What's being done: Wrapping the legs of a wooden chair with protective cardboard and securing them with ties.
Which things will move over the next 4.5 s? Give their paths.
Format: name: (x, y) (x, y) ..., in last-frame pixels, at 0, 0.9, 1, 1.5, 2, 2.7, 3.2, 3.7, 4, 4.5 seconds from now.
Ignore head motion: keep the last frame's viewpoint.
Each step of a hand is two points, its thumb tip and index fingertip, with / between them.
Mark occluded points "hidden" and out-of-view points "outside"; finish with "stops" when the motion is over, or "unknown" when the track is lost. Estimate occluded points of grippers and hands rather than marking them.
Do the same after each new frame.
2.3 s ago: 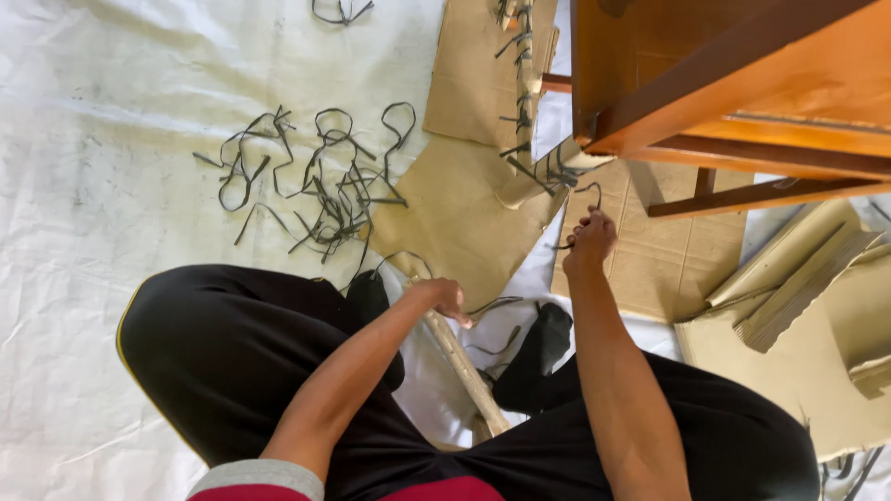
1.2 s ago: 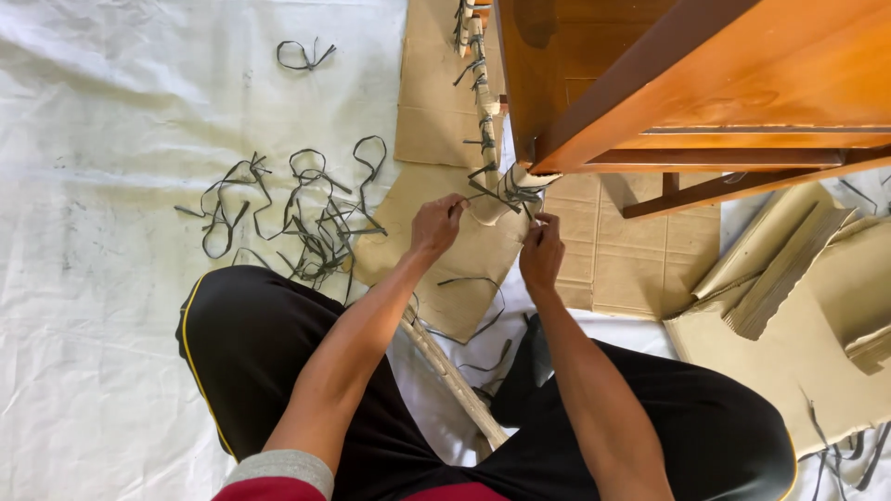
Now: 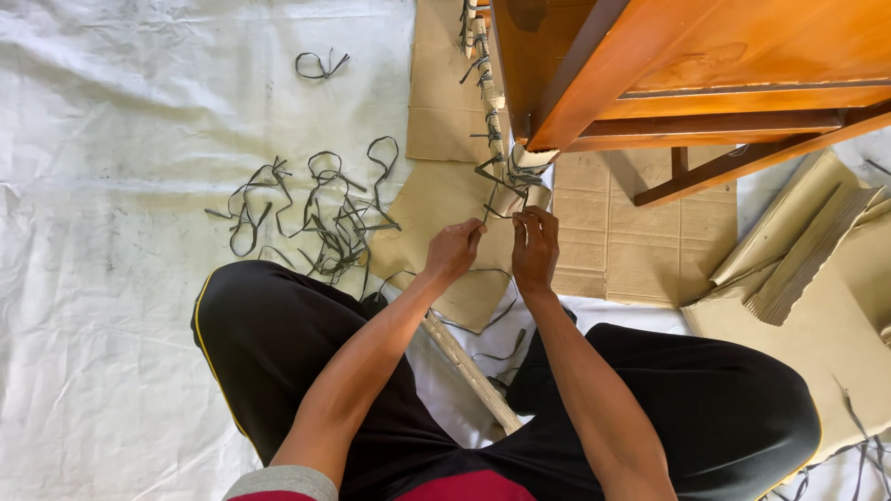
left hand: (479, 231)/(483, 231) (502, 223)/(502, 221) (494, 204)/(496, 206) (492, 211)/(496, 202) (501, 210)/(499, 228) (465, 184)/(470, 189) (468, 182)/(471, 185) (470, 181)/(474, 186) (490, 198)/(485, 192) (494, 202)/(492, 202)
right hand: (517, 217)/(512, 215) (504, 217)/(496, 211) (505, 217)/(498, 214) (505, 220)/(500, 221) (505, 219)/(500, 222) (534, 216)/(530, 219) (536, 210)/(536, 208) (509, 203)/(514, 205) (513, 202)/(509, 211) (512, 210)/(502, 210)

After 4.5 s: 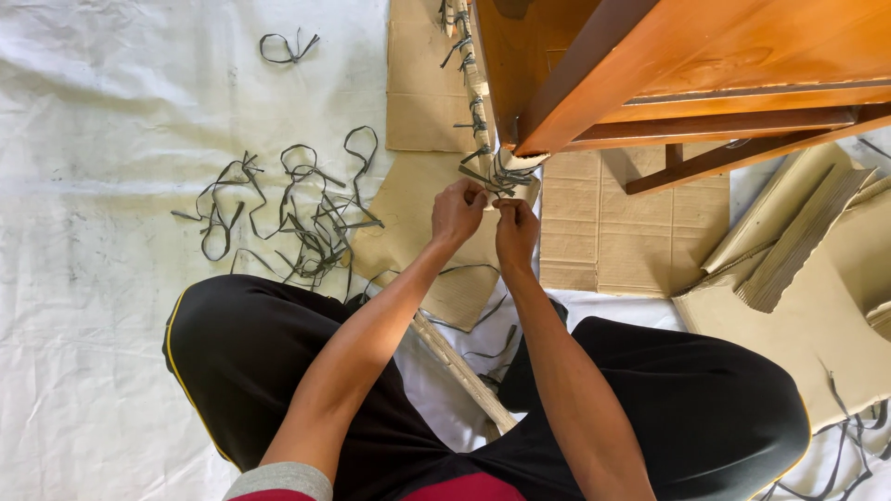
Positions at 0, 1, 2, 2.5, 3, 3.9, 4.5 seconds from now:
black tie strip: (491, 267) (491, 267) (491, 267) (491, 267) (491, 267) (497, 265) (498, 286)
left hand: (484, 197)/(483, 196) (488, 201)/(485, 199) (484, 199)/(483, 198) (475, 189)/(472, 188) (471, 213)/(470, 207) (454, 302)/(452, 288) (493, 304)/(497, 304)
right hand: (504, 207)/(493, 206) (497, 201)/(492, 204) (502, 197)/(495, 205) (507, 198)/(500, 203) (516, 215)/(511, 219) (495, 278)/(497, 269) (512, 246)/(510, 239)

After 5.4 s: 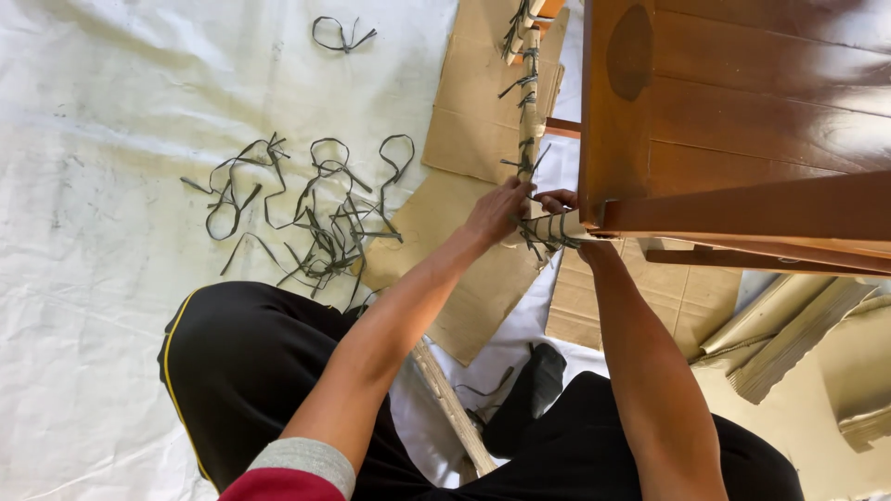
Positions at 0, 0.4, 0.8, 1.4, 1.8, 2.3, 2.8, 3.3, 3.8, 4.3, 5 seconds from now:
black tie strip: (535, 181) (524, 209) (536, 237) (528, 256) (528, 257) (536, 266) (541, 259) (541, 257) (536, 248) (540, 236) (535, 229)
left hand: (522, 207)/(531, 189) (517, 212)/(524, 211) (501, 237)/(507, 235) (497, 241)/(503, 238) (490, 257)/(497, 254) (516, 280)/(511, 281) (515, 255)/(521, 249) (520, 248)/(513, 262) (503, 224)/(499, 229) (491, 202)/(491, 204) (493, 201)/(493, 205)
right hand: (543, 198)/(542, 192) (546, 208)/(545, 205) (559, 254)/(560, 242) (531, 272)/(527, 261) (529, 261)/(526, 259) (528, 264)/(523, 252) (527, 264)/(524, 262) (531, 261)/(532, 263) (547, 259)/(545, 260) (554, 260)/(552, 262) (548, 265)/(560, 265)

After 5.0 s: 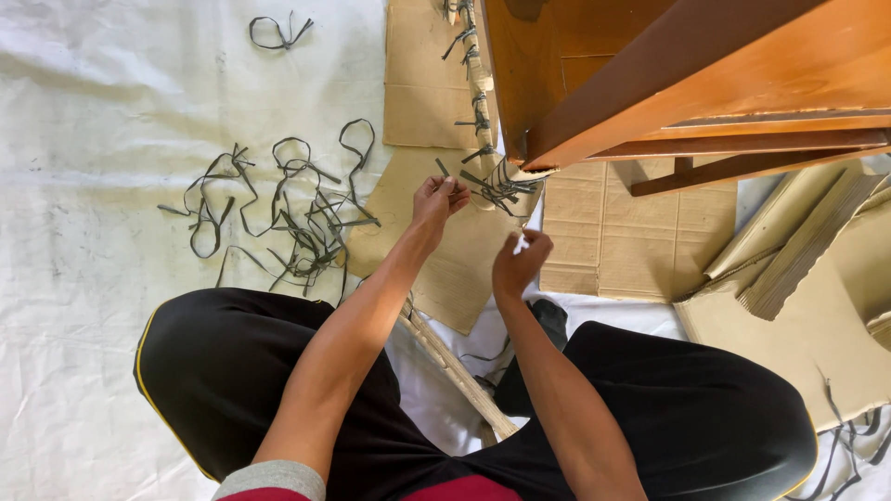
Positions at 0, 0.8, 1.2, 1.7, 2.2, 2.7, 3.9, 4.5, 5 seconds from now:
black tie strip: (484, 196) (487, 200) (490, 202) (491, 204) (487, 209) (484, 213) (497, 209) (493, 209) (486, 220)
left hand: (448, 178)/(449, 181) (478, 199)/(479, 194) (477, 200)/(476, 200) (474, 200)/(474, 201) (475, 204)/(477, 206) (481, 204)/(480, 199) (486, 196)/(483, 194) (481, 185)/(481, 188) (476, 204)/(476, 200)
right hand: (515, 232)/(527, 230) (496, 215)/(496, 214) (501, 215)/(497, 215) (500, 214)/(497, 214) (493, 220)/(487, 217) (484, 221)/(480, 218) (504, 201)/(503, 203) (511, 211)/(517, 214) (497, 226)/(496, 224)

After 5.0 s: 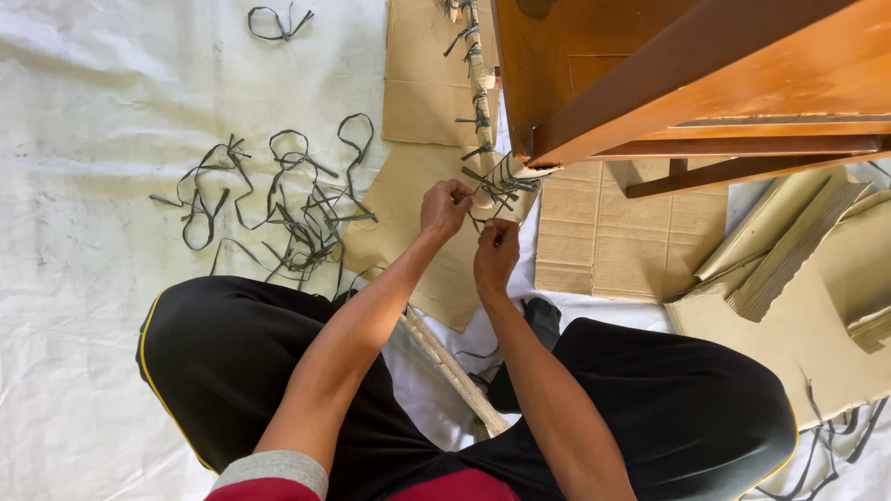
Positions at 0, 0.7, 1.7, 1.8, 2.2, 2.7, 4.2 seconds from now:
black tie strip: (480, 218) (484, 212) (494, 200) (494, 192) (494, 179) (493, 187) (505, 174)
left hand: (470, 202)/(470, 198) (486, 213)/(480, 211) (471, 187)/(469, 186) (482, 180)/(479, 174) (499, 171)/(496, 168) (484, 172)/(484, 176) (477, 132)/(477, 139)
right hand: (491, 225)/(490, 223) (467, 239)/(466, 237) (543, 197)/(542, 195) (531, 181)/(533, 180) (495, 184)/(495, 185) (523, 205)/(514, 207) (544, 185)/(543, 184)

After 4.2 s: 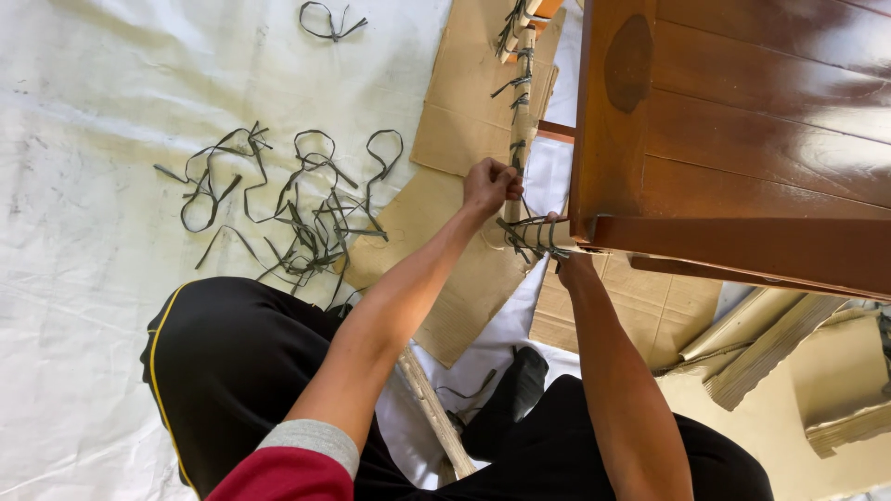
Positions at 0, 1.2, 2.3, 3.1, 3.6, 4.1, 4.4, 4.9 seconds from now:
black tie strip: (528, 214) (506, 234) stops
left hand: (512, 169)/(510, 175) (494, 229)/(487, 233) (507, 250)/(497, 250) (496, 235)/(495, 239) (500, 232)/(491, 234) (503, 235)/(502, 226) (508, 236)/(493, 225) (504, 228)/(497, 228)
right hand: (561, 233)/(560, 231) (516, 258)/(516, 261) (514, 244)/(516, 236) (515, 244)/(511, 237) (510, 244)/(508, 244) stops

